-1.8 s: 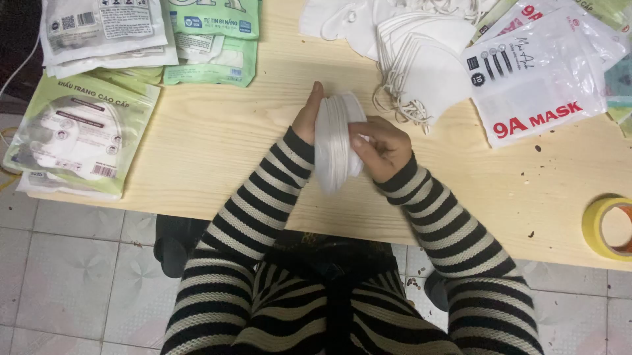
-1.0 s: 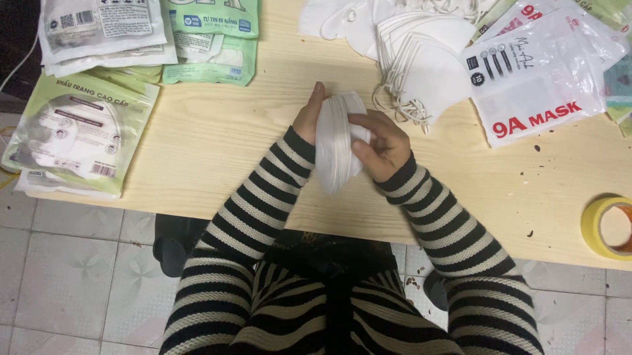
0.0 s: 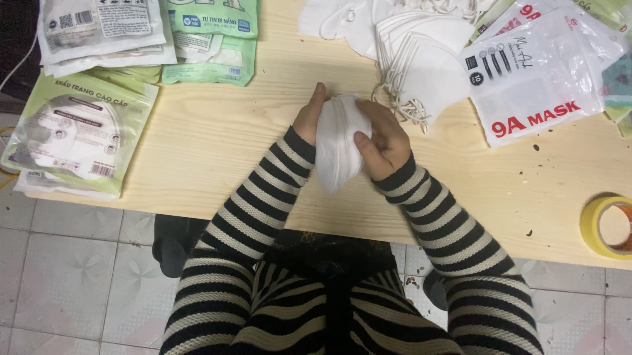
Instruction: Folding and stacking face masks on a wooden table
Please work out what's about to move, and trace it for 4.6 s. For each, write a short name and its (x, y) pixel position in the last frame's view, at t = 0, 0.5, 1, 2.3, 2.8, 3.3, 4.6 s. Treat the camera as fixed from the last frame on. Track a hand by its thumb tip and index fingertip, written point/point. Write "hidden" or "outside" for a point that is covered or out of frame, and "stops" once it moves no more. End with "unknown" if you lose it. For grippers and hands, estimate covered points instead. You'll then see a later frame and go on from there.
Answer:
stack of white folded masks: (340, 141) (340, 141) (340, 141) (342, 141) (342, 141) (342, 140) (353, 103)
left hand: (321, 80)/(324, 90) (322, 83)/(322, 86) (321, 81)/(323, 89) (322, 82)/(324, 88) (323, 84)/(327, 92) (326, 85)/(324, 88) (338, 116)/(340, 98)
right hand: (357, 132)/(359, 107) (351, 139)/(349, 116) (346, 145)/(348, 116) (350, 144)/(350, 120) (358, 136)/(350, 120) (351, 143)/(350, 122) (352, 124)/(382, 76)

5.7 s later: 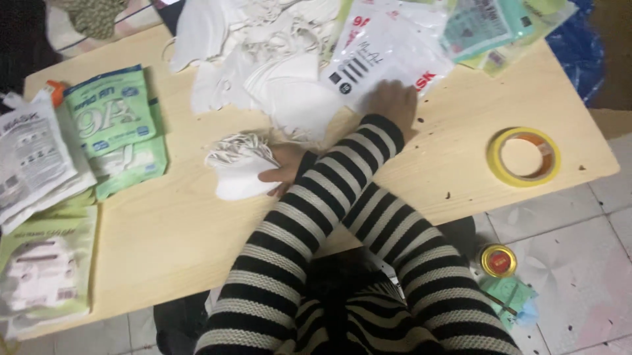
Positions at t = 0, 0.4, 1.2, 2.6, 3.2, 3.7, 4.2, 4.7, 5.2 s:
stack of white folded masks: (242, 168) (245, 159) (248, 153) (257, 148) (253, 145) (270, 157) (262, 160) (265, 159) (269, 156)
white 9A mask bag: (380, 69) (390, 75) (393, 87) (311, 183) (1, 337) (1, 337) (1, 337) (150, 288) (138, 280)
left hand: (412, 131)/(412, 89) (402, 121)/(399, 111) (392, 138)/(405, 111) (287, 146)/(294, 123) (139, 273)/(123, 242) outside/(227, 318) (175, 239)/(170, 219) (246, 248)/(231, 238) (221, 253)/(204, 241)
right hand: (268, 166)/(268, 151) (261, 170)/(259, 159) (261, 163)/(260, 151) (360, 143)/(367, 123) (268, 163)/(266, 147) (281, 169)/(282, 158) (275, 174)/(278, 164) (278, 173)/(281, 164) (281, 169)/(284, 160)

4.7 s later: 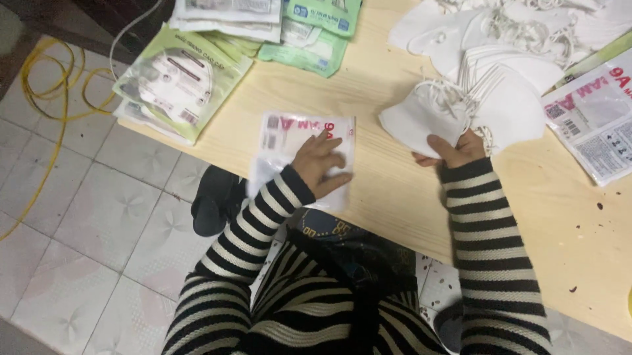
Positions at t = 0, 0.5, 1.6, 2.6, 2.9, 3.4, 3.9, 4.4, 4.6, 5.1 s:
stack of white folded masks: (425, 118) (429, 118) (356, 161) (332, 173) hidden hidden hidden hidden hidden hidden
white 9A mask bag: (301, 158) (280, 145) (288, 137) (327, 180) (161, 112) (180, 63) (167, 69) (183, 67) stops
left hand: (348, 180)/(341, 164) (321, 170)/(314, 150) (336, 154)/(342, 129) (317, 181)/(311, 167) (173, 112)/(147, 103) (167, 66)/(98, 80) (160, 85)/(101, 97) (394, 99)/(394, 80) (429, 103)/(434, 99) (418, 106)/(421, 106)
right hand: (427, 139)/(433, 133) (432, 137)/(437, 131) (345, 174)/(345, 167) (364, 153)/(359, 164) (371, 150)/(365, 157) (367, 151)/(364, 158) (375, 158)/(372, 157) (530, 103)/(549, 90) (499, 126)/(544, 101) (496, 121)/(532, 104)

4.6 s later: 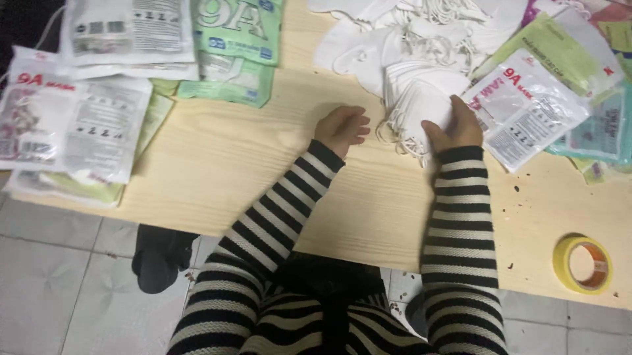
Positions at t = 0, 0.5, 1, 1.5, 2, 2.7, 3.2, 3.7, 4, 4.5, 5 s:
white folded mask: (427, 110) (423, 109) (385, 149) (367, 153) (357, 142) hidden hidden hidden hidden hidden hidden
white folded mask: hidden hidden hidden (422, 106) (427, 113) (362, 148) (364, 148) (359, 145) (358, 143) hidden hidden
white folded mask: hidden hidden hidden hidden hidden (420, 103) (420, 103) (415, 106) (415, 112) (367, 147) (357, 148)
left hand: (358, 117)/(361, 112) (348, 119)/(351, 117) (352, 122)/(354, 111) (348, 126)/(357, 121) (343, 118)/(346, 114) (347, 121)/(357, 121) (347, 120)/(353, 123) (341, 118)/(345, 117) (338, 115)/(338, 114) (342, 116)/(350, 118) (345, 121)/(349, 121)
right hand: (422, 126)/(453, 99) (419, 121)/(444, 102) (399, 129)/(411, 118) (415, 121)/(450, 96) (450, 108)/(460, 106) (374, 129)/(382, 126) (417, 117)/(453, 94) (430, 116)/(450, 105) (443, 109)/(450, 109) (381, 129)/(389, 124) (387, 123)/(392, 122)

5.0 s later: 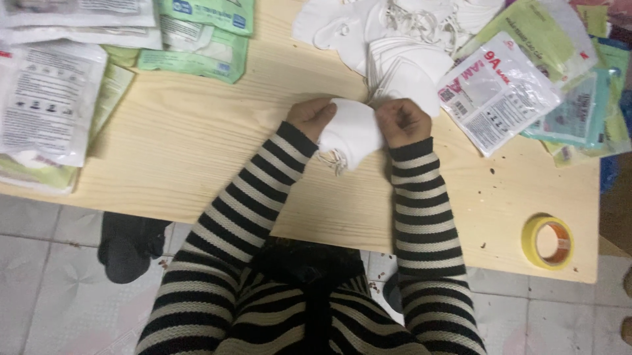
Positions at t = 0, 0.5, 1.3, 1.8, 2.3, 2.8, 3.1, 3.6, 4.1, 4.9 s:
white folded mask: (413, 84) (413, 84) (403, 110) (353, 133) (359, 132) (355, 130) (352, 128) hidden hidden hidden
white folded mask: hidden hidden hidden (401, 88) (401, 88) (398, 97) (424, 94) (358, 132) (348, 133) (348, 133)
white folded mask: hidden hidden hidden hidden hidden hidden hidden (401, 85) (401, 85) (413, 97)
right hand: (381, 107)/(386, 106) (411, 108)/(442, 88) (427, 99)/(434, 95) (372, 118)/(377, 113) (404, 111)/(439, 89) (422, 102)/(430, 96) (461, 96)/(467, 97) (389, 108)/(394, 107) (377, 110)/(382, 110) (438, 94)/(448, 98)

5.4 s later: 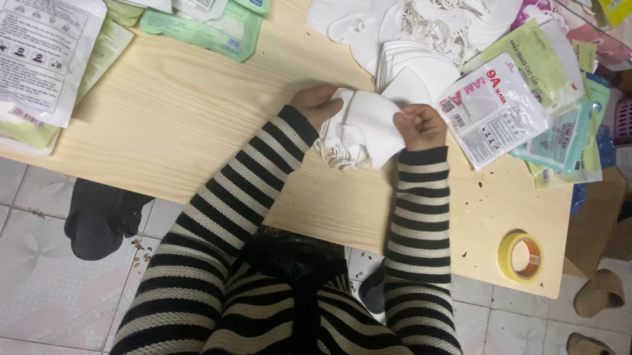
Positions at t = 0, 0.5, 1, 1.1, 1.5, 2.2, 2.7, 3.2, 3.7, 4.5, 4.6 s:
white folded mask: (373, 126) (365, 129) (360, 127) (359, 125) hidden hidden hidden hidden hidden hidden hidden
white folded mask: (410, 87) (410, 87) (411, 101) (430, 99) (377, 131) (370, 124) (358, 120) (364, 120) (361, 124) stops
right hand: (394, 109)/(402, 106) (405, 106)/(410, 106) (442, 104)/(448, 102) (464, 104)/(467, 104) (402, 109)/(406, 107) (394, 109)/(396, 112) (381, 107)/(386, 113) (416, 90)/(425, 87) (429, 95)/(445, 82) (427, 113)/(441, 106) (428, 113)/(441, 107)

